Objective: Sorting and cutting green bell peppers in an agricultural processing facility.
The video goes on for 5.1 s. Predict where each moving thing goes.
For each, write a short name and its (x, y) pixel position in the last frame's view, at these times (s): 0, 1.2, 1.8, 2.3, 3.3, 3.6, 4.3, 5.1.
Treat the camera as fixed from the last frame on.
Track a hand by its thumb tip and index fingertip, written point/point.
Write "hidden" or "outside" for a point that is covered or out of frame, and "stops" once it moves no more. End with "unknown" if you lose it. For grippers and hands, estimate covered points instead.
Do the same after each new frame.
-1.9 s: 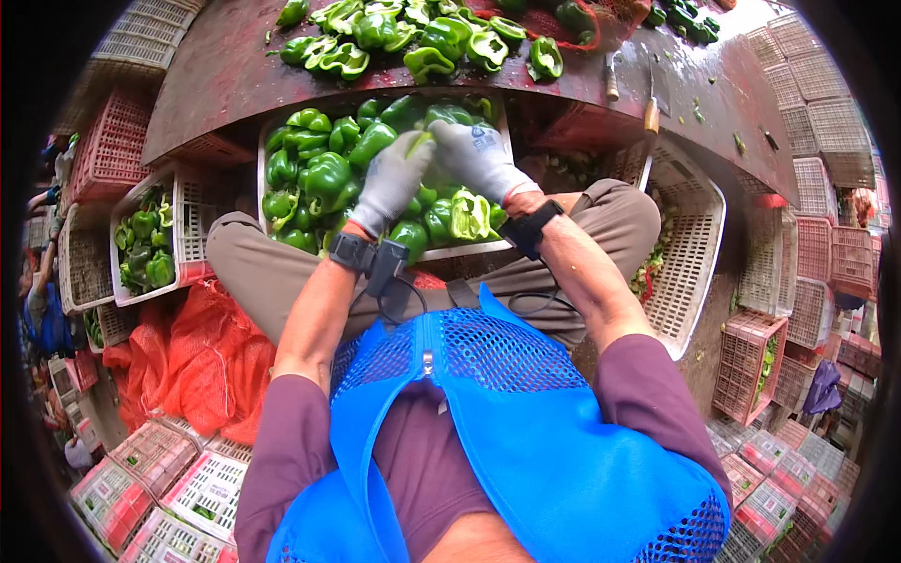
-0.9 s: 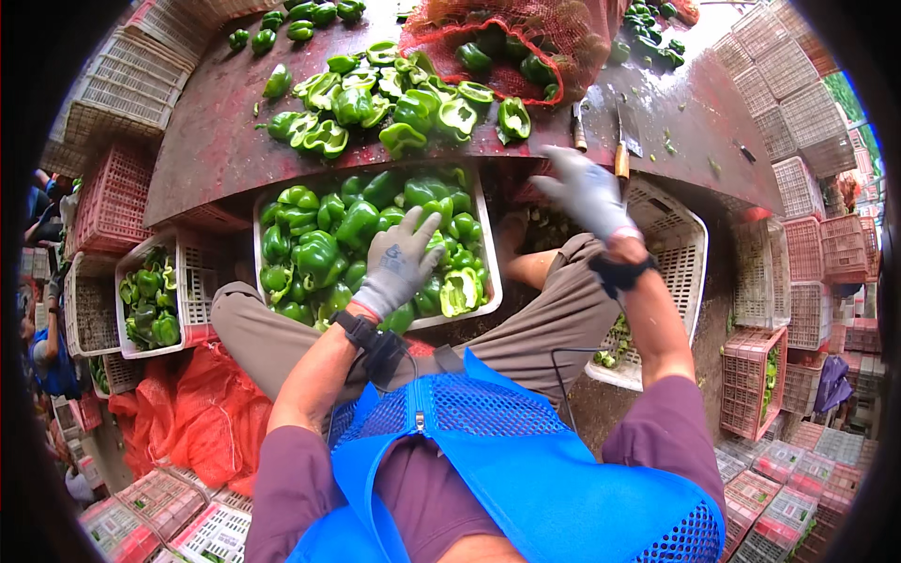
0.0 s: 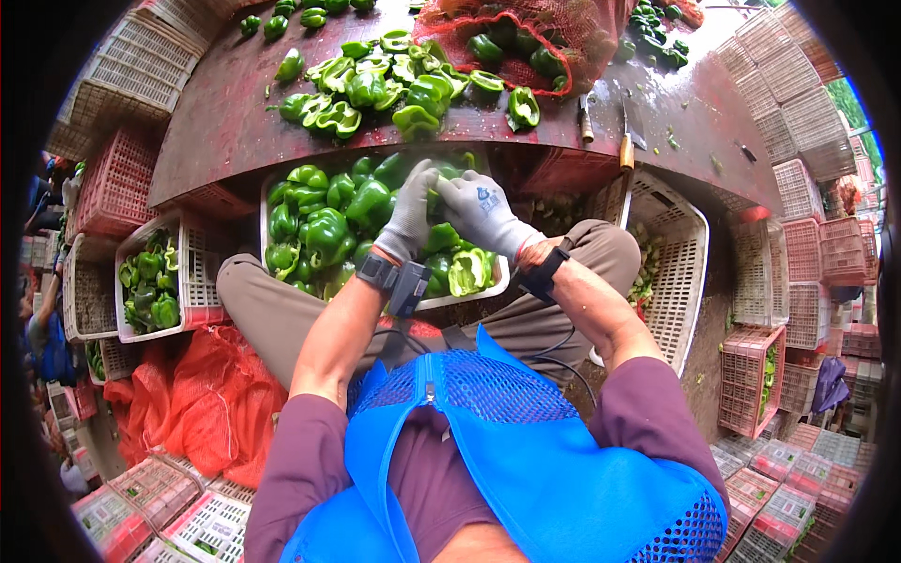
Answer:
green pepper half: (522, 110) (533, 102) (410, 205) hidden hidden hidden hidden hidden
large cut green pepper: (429, 94) (429, 94) (429, 94) (429, 94) (435, 76) (393, 123) (332, 225) (325, 234)
left hand: (423, 167)/(434, 160) (453, 169)/(444, 139) (426, 201)/(413, 183) (434, 221)/(430, 184) (418, 168)/(394, 140) (385, 141)/(368, 113) (307, 226)/(329, 194) (303, 228)/(293, 203)
right hand: (439, 201)/(434, 186) (530, 110)/(535, 98) (432, 246)/(435, 243) (617, 184)/(624, 174) (453, 54)/(458, 49) (382, 131)/(394, 119) (382, 204)/(398, 212) (402, 205)/(389, 201)

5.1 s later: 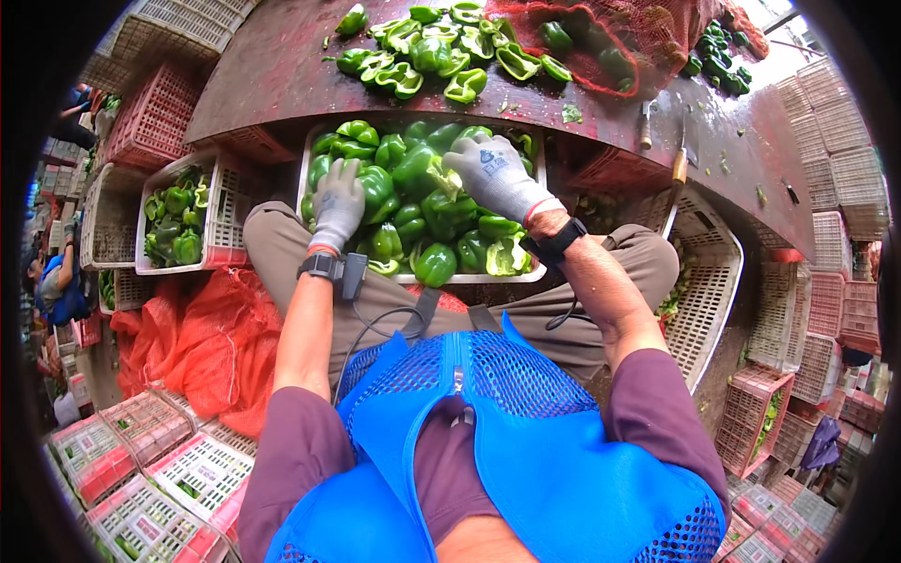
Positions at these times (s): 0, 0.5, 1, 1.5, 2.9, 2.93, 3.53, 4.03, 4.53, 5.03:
large cut green pepper: (373, 190) (346, 184) (346, 184) hidden hidden hidden hidden hidden hidden hidden
light green pepper piece: (517, 62) (517, 62) (517, 62) (517, 62) (511, 49) (512, 49) (432, 110) (409, 184) stops
left hand: (351, 179)/(344, 153) (398, 144)/(408, 137) (425, 128)/(424, 137) (438, 150)/(423, 133) (457, 142)/(445, 112) (461, 142)/(449, 112) (406, 101)/(417, 94) (375, 158)/(389, 158) (331, 208)/(302, 202) (325, 195)/(301, 187)
right hand: (463, 173)/(450, 166) (446, 176)/(438, 155) (435, 180)/(430, 166) (652, 164)/(654, 150) (524, 53)/(520, 48) (526, 52)/(522, 48) (444, 122)/(439, 113) (408, 208)/(409, 204) (423, 176)/(437, 175) (536, 67)/(536, 46)

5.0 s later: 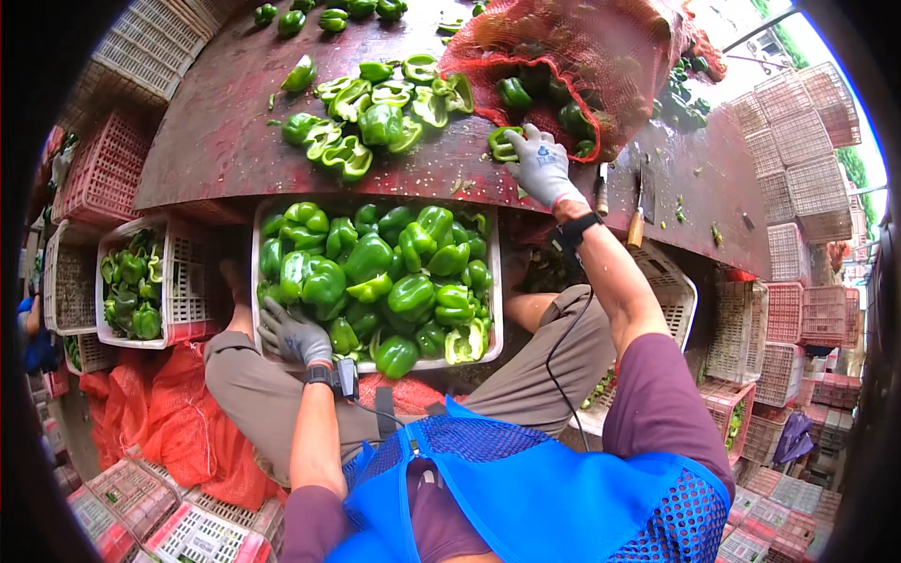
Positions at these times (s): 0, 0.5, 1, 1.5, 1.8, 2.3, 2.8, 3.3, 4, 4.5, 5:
small green pepper half: (505, 144) (309, 300) hidden hidden hidden hidden hidden hidden hidden hidden hidden
green pepper half: (348, 158) (348, 158) (348, 158) (335, 150) (314, 261) (358, 258) (358, 258) (358, 258) hidden hidden hidden
large cut green pepper: (380, 125) (380, 125) (380, 125) (380, 125) (380, 125) (380, 125) (387, 109) (350, 185) (356, 268) (358, 286) (373, 358)
green pepper half: hidden hidden (349, 155) (349, 155) (349, 155) (349, 155) (375, 153) (393, 151) (415, 153) stops
left hand: (287, 303)/(261, 294) (215, 348)/(221, 336) (268, 314)/(243, 310) (271, 311)/(249, 305) (266, 329)/(240, 324) (309, 263)/(291, 238) (312, 243)/(296, 214) (289, 248)/(276, 215) (361, 308)/(335, 284) (359, 318)/(354, 293) (368, 377)/(371, 347)
right hand: (508, 163)/(510, 136) (307, 328)/(311, 312) (309, 259)/(290, 243) (321, 173)/(319, 168) (291, 274)/(293, 274) (334, 247)/(347, 241) (351, 131)/(346, 96) (356, 184)/(343, 186) (359, 299)/(337, 255) (364, 316)/(353, 262) (643, 285)/(663, 260)

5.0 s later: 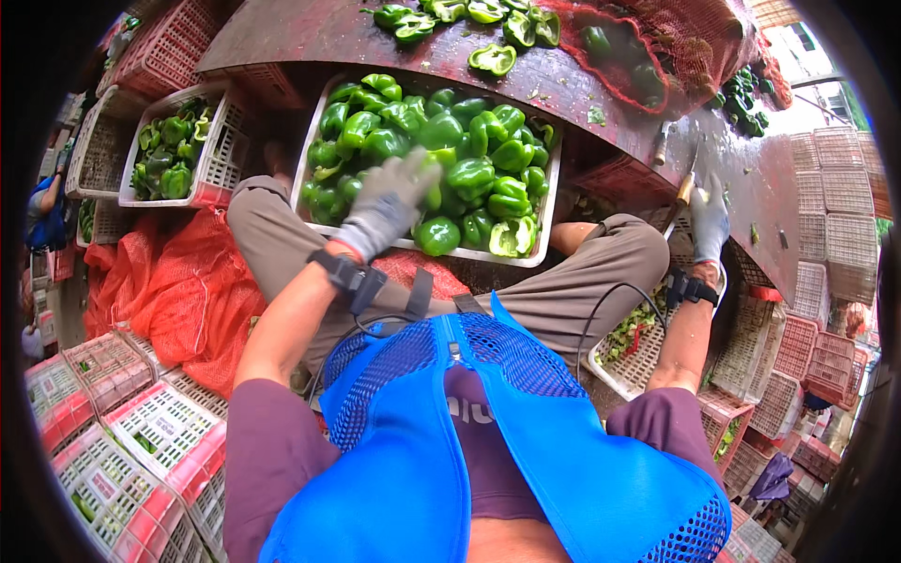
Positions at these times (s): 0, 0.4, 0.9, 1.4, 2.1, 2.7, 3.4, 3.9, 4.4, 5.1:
green pepper half: (493, 61) (493, 61) (493, 61) (493, 61) (395, 123) (405, 161) (435, 158) (359, 162) hidden hidden
left hand: (414, 207)/(428, 172) (401, 171)/(399, 137) (318, 162)/(297, 166) (332, 149)/(307, 146) (341, 88)/(352, 86) (395, 120)/(406, 116) (465, 174)/(454, 145) (378, 162)/(375, 141) (358, 143)/(334, 123) (333, 120)/(298, 99)
right hand: (691, 187)/(708, 171) (645, 191)/(652, 162) (383, 220)/(357, 202) (388, 173)/(368, 155) (380, 110)/(383, 82) (401, 167)/(390, 155) (450, 150)/(455, 137) (518, 128)/(520, 115) (696, 206)/(706, 191) (391, 7)/(390, 5)

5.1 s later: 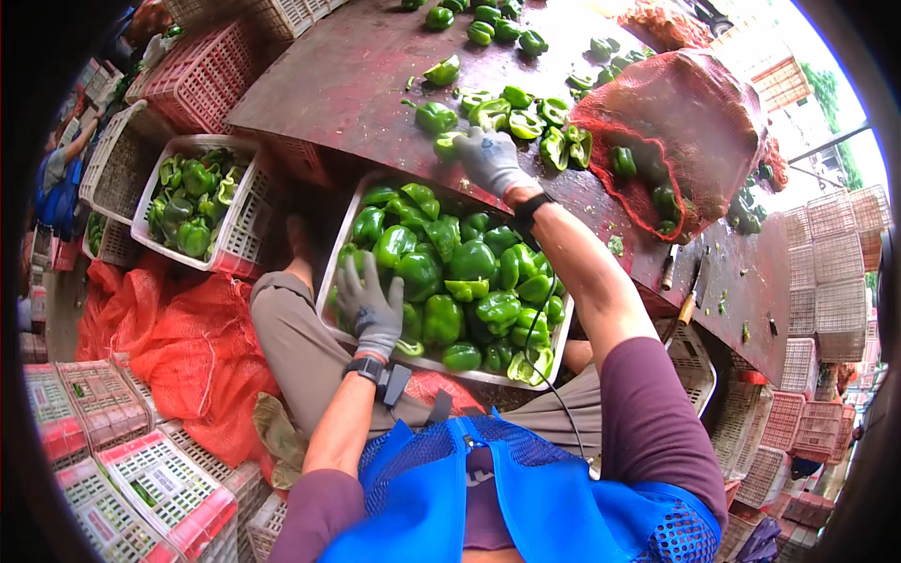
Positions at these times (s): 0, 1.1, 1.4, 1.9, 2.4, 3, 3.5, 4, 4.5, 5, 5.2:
green pepper half: (450, 145) (438, 270) (434, 245) hidden hidden hidden hidden hidden hidden hidden hidden
green pepper half: (489, 115) (489, 115) (489, 115) (489, 115) (489, 115) (481, 109) (461, 118) (451, 140) (434, 262) (458, 281) (459, 271)
left hand: (396, 274)/(361, 243) (437, 298)/(451, 294) (442, 290)/(439, 275) (396, 310)/(374, 275) (437, 270)/(423, 241) (443, 220)/(445, 204) (397, 189)/(404, 177) (354, 213)/(362, 200) (393, 283)/(397, 281) (469, 338)/(479, 325) (471, 338)/(474, 317)
right hand: (463, 147)/(462, 143) (457, 326)/(453, 313) (458, 289)/(454, 279) (664, 291)/(658, 278) (678, 339)/(687, 322) (470, 111)/(498, 102) (458, 136)/(466, 115) (428, 152)/(430, 134) (409, 346)/(395, 318) (475, 387)/(470, 377) (483, 369)/(481, 358)

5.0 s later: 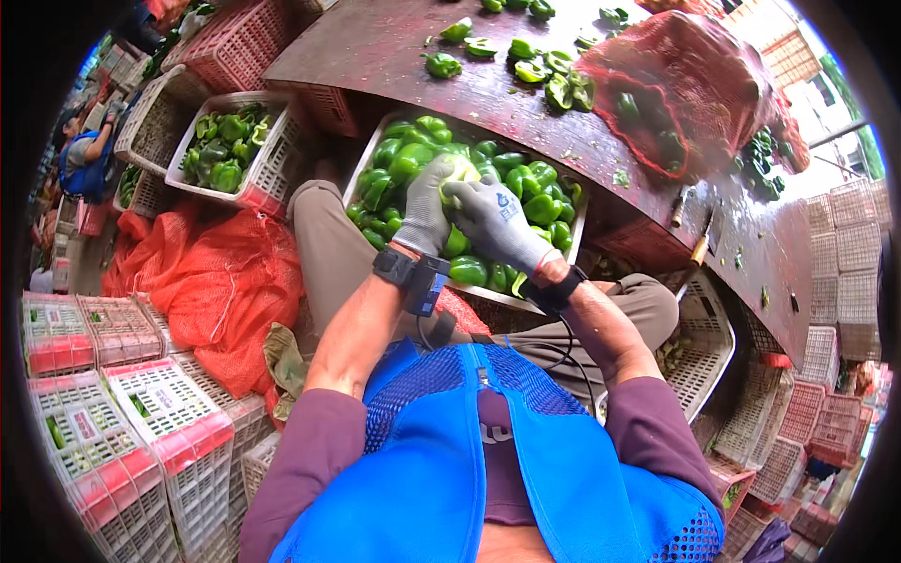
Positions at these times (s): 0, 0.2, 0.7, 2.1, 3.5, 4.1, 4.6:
green pepper half: (456, 177) (460, 173) (520, 195) hidden hidden hidden hidden
green pepper half: (533, 282) (533, 282) (533, 282) (533, 282) (533, 282) (536, 271) (544, 237)
left hand: (444, 163)/(455, 157) (447, 166)/(452, 155) (531, 212)/(539, 173) (543, 255)/(555, 247) (537, 211)/(547, 190) stops
right hand: (449, 208)/(443, 193) (458, 195)/(456, 184) (722, 283)/(728, 274) (553, 178)/(578, 170) (559, 220)/(580, 204) (552, 263)/(549, 261) (552, 228)/(580, 218)

